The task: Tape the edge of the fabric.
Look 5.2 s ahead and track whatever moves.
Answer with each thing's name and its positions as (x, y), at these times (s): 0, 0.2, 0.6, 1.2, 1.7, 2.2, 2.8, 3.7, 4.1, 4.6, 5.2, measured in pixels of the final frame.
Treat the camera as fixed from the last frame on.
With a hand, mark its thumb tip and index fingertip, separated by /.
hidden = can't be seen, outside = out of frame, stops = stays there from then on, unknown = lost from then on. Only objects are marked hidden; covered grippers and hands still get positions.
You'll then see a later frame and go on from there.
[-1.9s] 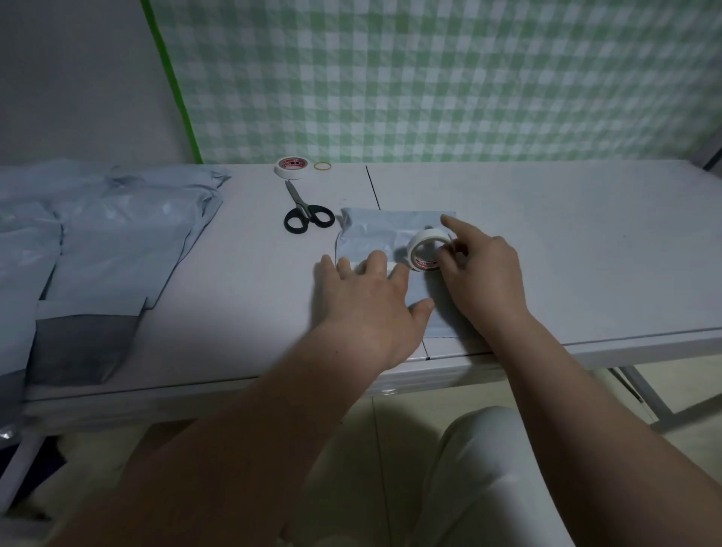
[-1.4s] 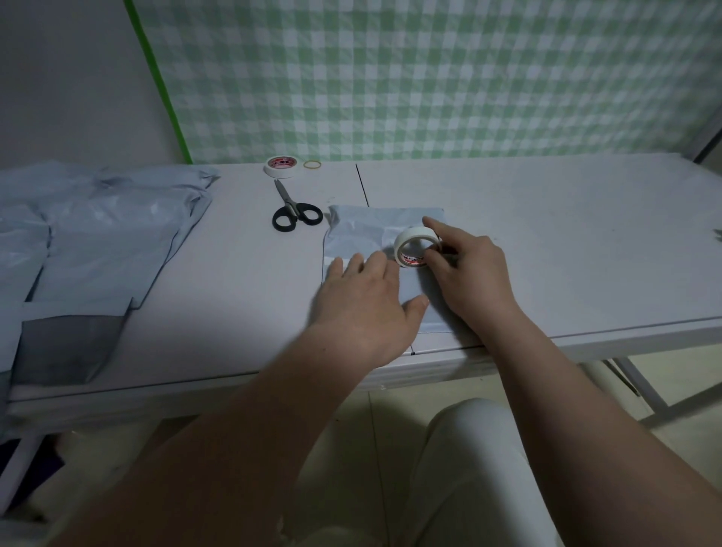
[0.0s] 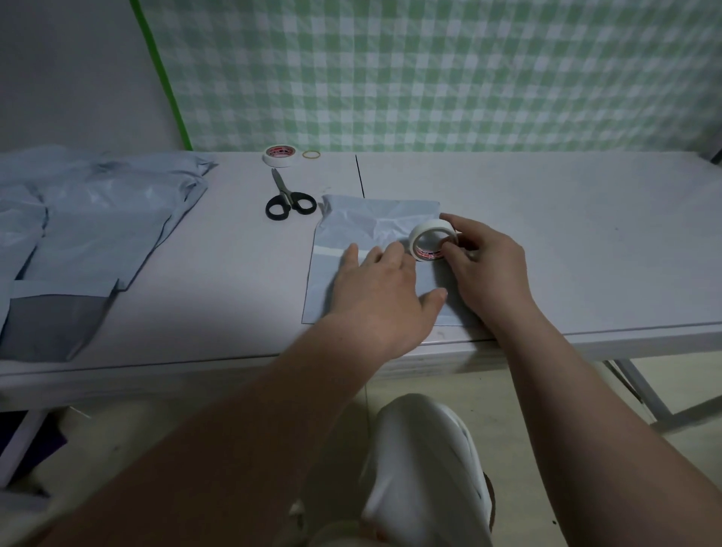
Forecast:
white tape roll: (432, 240) (446, 239) (461, 242) (457, 239) (479, 241) (474, 240) (472, 239) (454, 239) (457, 234) (460, 236) (464, 239)
black-handled scissors: (287, 197) (287, 197) (287, 197) (287, 197) (287, 197) (287, 197) (287, 197) (287, 197) (287, 197) (290, 188) (523, 211)
pale blue plastic mailer bag: (372, 248) (375, 245) (380, 241) (383, 248) (389, 250) (386, 253) (385, 253) (375, 258) (364, 248) stops
left hand: (442, 283)/(408, 253) (437, 287)/(406, 249) (446, 286)/(416, 248) (471, 287)/(430, 255) (471, 291)/(430, 257) (476, 289)/(443, 250) (474, 286)/(443, 255) (369, 261)/(340, 255) (320, 236)/(316, 234) (281, 202)/(279, 201) (453, 233)/(460, 225)
right hand: (447, 241)/(439, 216) (473, 237)/(450, 212) (488, 238)/(463, 208) (471, 239)/(467, 210) (510, 243)/(489, 212) (503, 238)/(489, 208) (501, 245)/(480, 214) (482, 239)/(467, 216) (476, 231)/(476, 175) (411, 200)/(396, 190) (479, 231)/(483, 233)

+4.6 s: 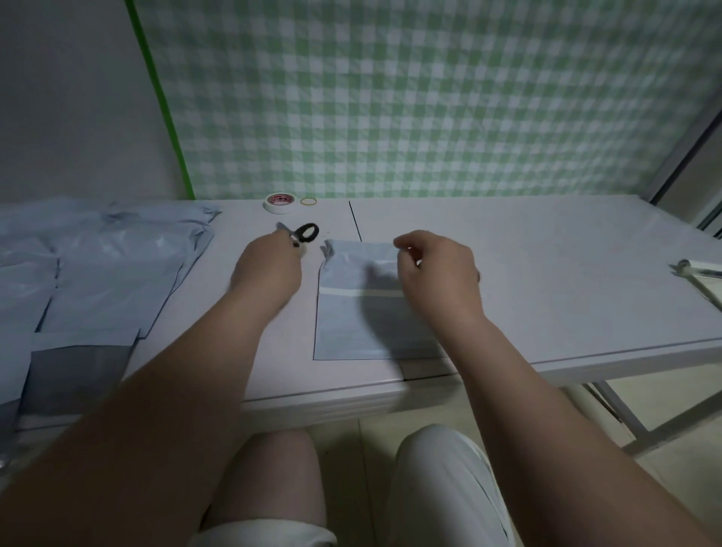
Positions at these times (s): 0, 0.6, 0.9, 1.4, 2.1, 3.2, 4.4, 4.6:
white tape roll: (453, 277) (459, 281) (460, 277) (437, 268) (443, 267) (417, 266) stops
black-handled scissors: (296, 235) (508, 257) (518, 293) (499, 329) (489, 328) (463, 316) (454, 316) (453, 317)
left hand: (289, 248)/(285, 247) (450, 275)/(455, 268) (463, 273)/(455, 265) (434, 264)/(438, 278) (441, 258)/(441, 271) (413, 277)/(419, 268) stops
right hand: (411, 247)/(396, 238) (473, 275)/(477, 277) (504, 305)/(518, 331) (505, 345)/(543, 365) (504, 342)/(535, 352) (465, 300)/(460, 335) (453, 301)/(454, 332) (450, 300)/(455, 331)

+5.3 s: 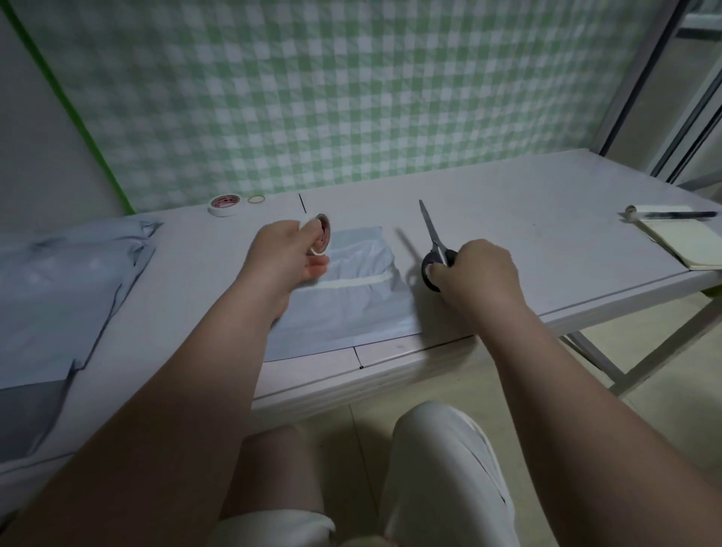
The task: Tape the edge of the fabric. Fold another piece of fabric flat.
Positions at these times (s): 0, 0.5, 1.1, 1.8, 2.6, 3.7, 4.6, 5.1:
white tape roll: (320, 235) (269, 252) (213, 270) stops
black-handled scissors: (438, 250) (421, 265) (435, 275) stops
pale blue plastic mailer bag: (338, 293) (338, 293) (335, 289) (342, 271) (441, 155) (469, 199) (492, 190) (492, 190)
pale blue mailer bag with grey flap: (54, 316) (54, 316) (54, 316) (54, 316) (54, 316) (54, 316) (54, 316) outside
left hand: (316, 224)/(322, 240) (230, 276)/(236, 261) (282, 290)/(271, 293) (295, 267)/(290, 252) (404, 144)/(409, 130) (452, 211)/(454, 191) (249, 206)/(260, 201) (102, 302)/(85, 300)
right hand: (434, 259)/(454, 279) (450, 270)/(447, 264) (399, 264)/(409, 266) (376, 252)/(390, 258) (467, 153)/(460, 152) (512, 193)/(503, 186) (349, 209)/(347, 224) (233, 283)/(225, 280)

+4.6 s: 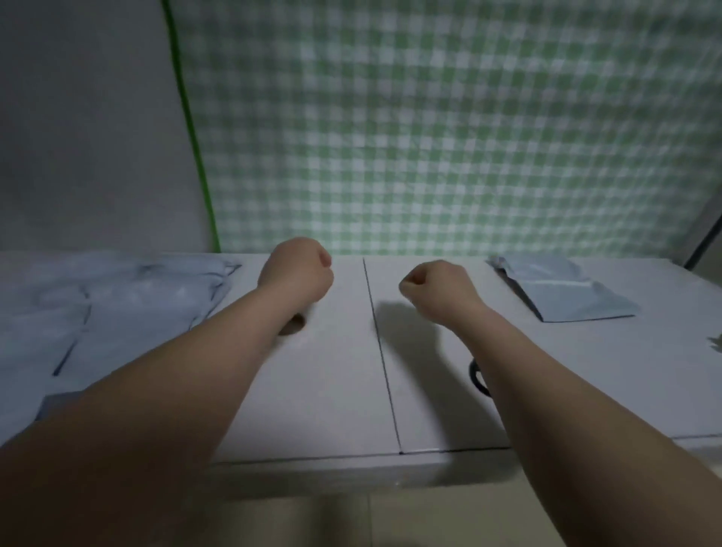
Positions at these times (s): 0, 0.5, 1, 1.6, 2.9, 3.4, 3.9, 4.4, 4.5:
pale blue mailer bag with grey flap: (141, 321) (74, 329) (25, 381) outside (332, 405) (343, 404) (342, 434) (339, 407) (336, 407)
left hand: (320, 267)/(331, 263) (177, 327)/(163, 322) (181, 266)/(181, 274) (228, 306)/(222, 314) (331, 341)/(345, 305) (322, 345)/(335, 312) (315, 374)/(332, 338) (309, 347)/(316, 320) (304, 346)/(311, 330)
right hand: (411, 284)/(406, 298) (290, 335)/(283, 329) (231, 279)/(222, 319) (220, 309)/(200, 309) (397, 300)/(392, 308) (405, 313)/(408, 295) (407, 331)/(400, 310) (414, 330)/(403, 320) (412, 322)/(403, 309)

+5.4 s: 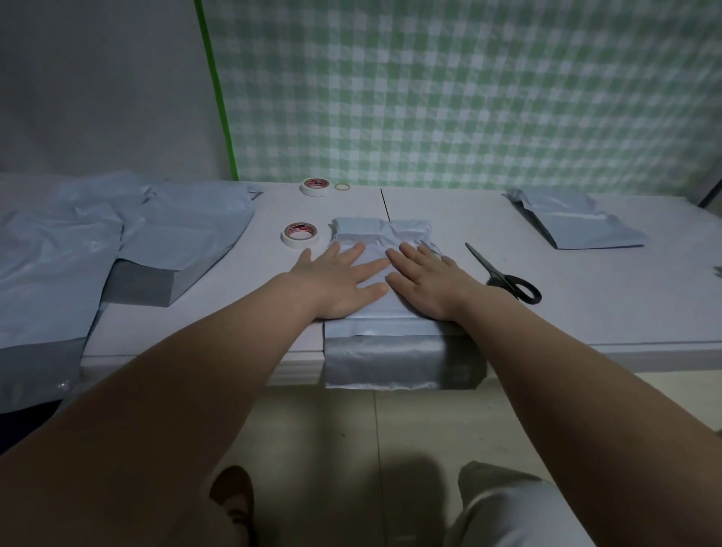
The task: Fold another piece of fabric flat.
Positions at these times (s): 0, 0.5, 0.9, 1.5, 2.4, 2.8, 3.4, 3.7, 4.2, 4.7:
pale blue mailer bag with grey flap: (389, 302) (390, 303) (392, 301) (390, 299) (394, 278) (396, 277) (391, 274) stops
left hand: (388, 284)/(386, 256) (386, 274)/(383, 242) (381, 285)/(388, 261) (353, 397)/(394, 319) (357, 333)/(361, 316) (340, 260)/(322, 294) (335, 267)/(333, 270) (332, 269)/(331, 264) (326, 280)/(340, 265) (323, 285)/(334, 245)
right hand: (391, 273)/(389, 248) (389, 267)/(388, 241) (405, 273)/(407, 250) (415, 384)/(416, 311) (465, 299)/(479, 328) (460, 280)/(467, 303) (443, 278)/(458, 300) (452, 286)/(459, 268) (457, 285)/(441, 272) (461, 288)/(445, 260)

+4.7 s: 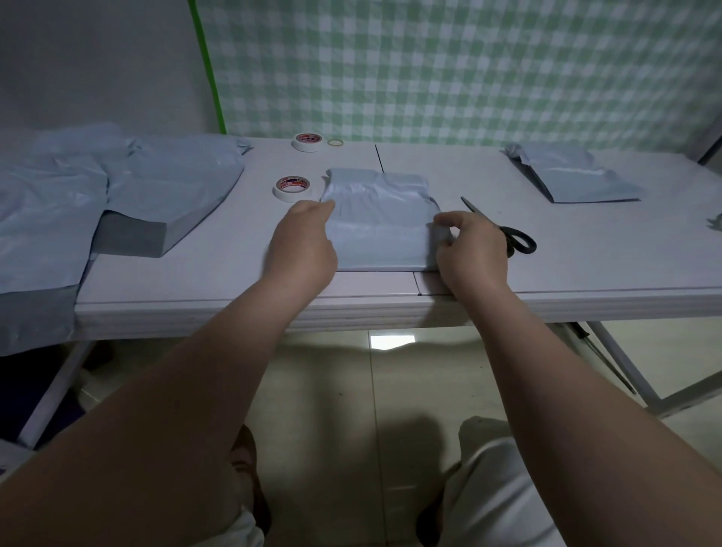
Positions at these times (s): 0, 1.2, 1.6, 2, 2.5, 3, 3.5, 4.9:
left hand: (317, 236)/(328, 197) (325, 230)/(337, 231) (324, 235)/(333, 225) (328, 236)/(330, 223) (320, 220)/(330, 213) (371, 254)/(377, 232) (372, 255)/(378, 224) (372, 257)/(379, 225)
right hand: (456, 238)/(441, 211) (443, 222)/(435, 223) (454, 226)/(440, 224) (448, 231)/(446, 226) (451, 225)/(444, 225) (453, 223)/(445, 218) (411, 219)/(415, 224) (460, 278)/(458, 300)

